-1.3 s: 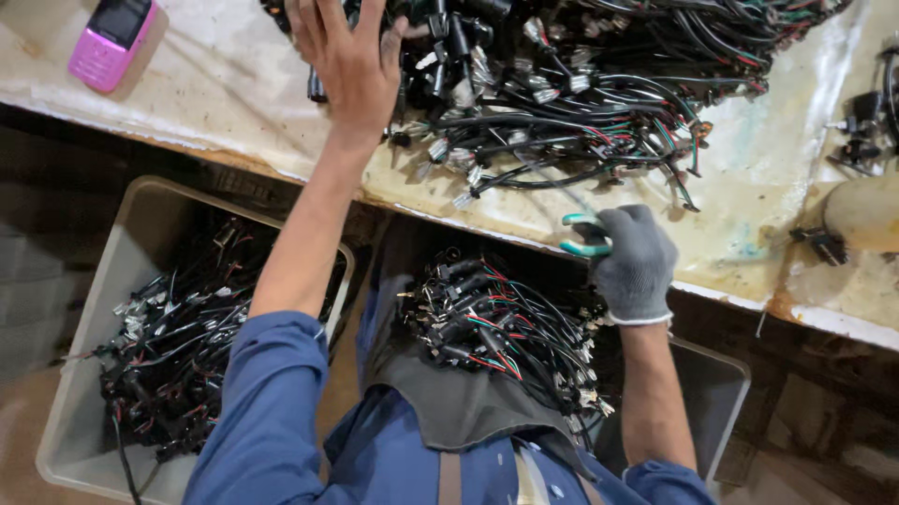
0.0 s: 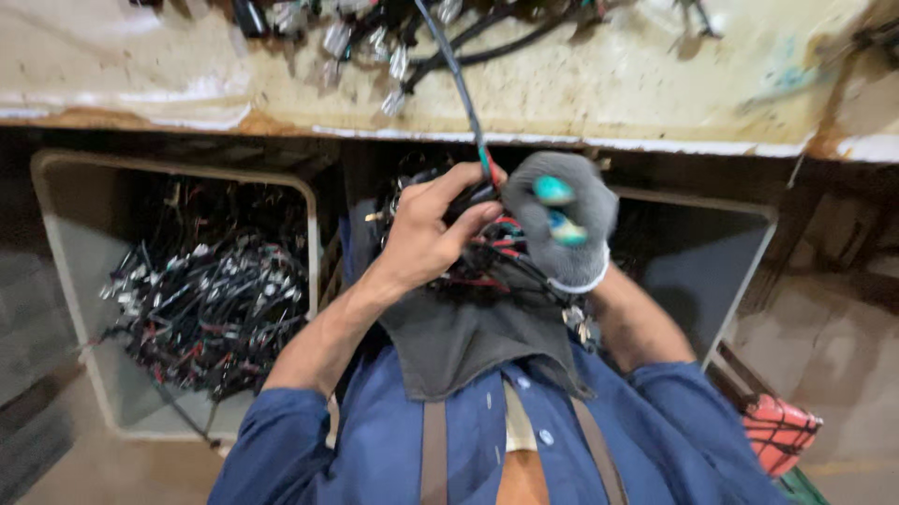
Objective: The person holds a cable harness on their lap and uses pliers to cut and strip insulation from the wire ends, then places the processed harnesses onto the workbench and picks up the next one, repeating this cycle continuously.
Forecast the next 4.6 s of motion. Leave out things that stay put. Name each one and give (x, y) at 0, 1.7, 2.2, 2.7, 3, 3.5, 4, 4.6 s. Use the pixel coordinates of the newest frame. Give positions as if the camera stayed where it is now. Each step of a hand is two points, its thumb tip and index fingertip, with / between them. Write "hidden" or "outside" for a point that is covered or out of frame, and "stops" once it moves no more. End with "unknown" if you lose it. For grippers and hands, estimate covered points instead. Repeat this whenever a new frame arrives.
teal-handled pliers: (559, 210) (496, 129) (538, 101) (607, 262) (547, 242) (652, 143) (710, 135) (488, 28)
black cable with colored wires: hidden (416, 79) (449, 64) (447, 102) (421, 101) (423, 142) (378, 101) hidden
black cylindrical switch housing: hidden hidden (379, 127) (452, 216) (459, 213) (466, 246) (443, 164) hidden
right hand: (507, 202)/(517, 191) (516, 125)/(520, 97) (526, 98)/(543, 54) (516, 220)/(519, 208) (503, 205)/(512, 206) (521, 172)/(526, 162) (599, 125)/(616, 95) (518, 29)/outside

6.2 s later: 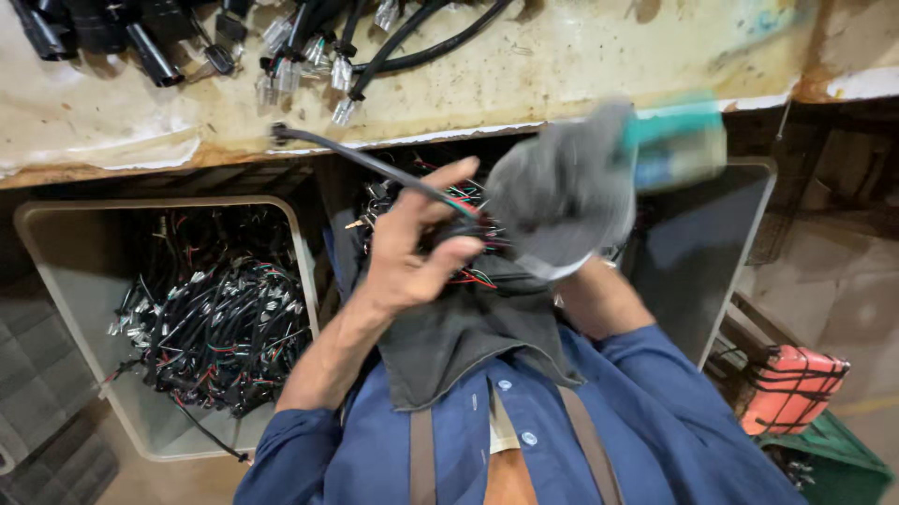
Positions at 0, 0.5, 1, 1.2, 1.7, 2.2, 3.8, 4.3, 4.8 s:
teal-handled pliers: (669, 143) (593, 102) (507, 91) (624, 32) (546, 199) (677, 153) (676, 17) (542, 106) (549, 48)
black cable with colored wires: hidden outside outside outside (506, 69) (496, 83) (402, 53) hidden hidden
black cylindrical switch housing: hidden hidden hidden (359, 122) (454, 216) (456, 221) hidden hidden hidden
left hand: (479, 246)/(475, 180) (382, 189)/(386, 169) outside (362, 128)/(378, 79) (477, 217)/(489, 183) (475, 230)/(476, 190) (402, 166)/(396, 159) unknown
right hand: (486, 149)/(492, 130) (572, 60)/(583, 38) (539, 96)/(540, 66) (533, 84)/(529, 78) (486, 206)/(498, 189) (487, 187)/(505, 177) outside (537, 96)/(554, 67) (533, 47)/(572, 24)

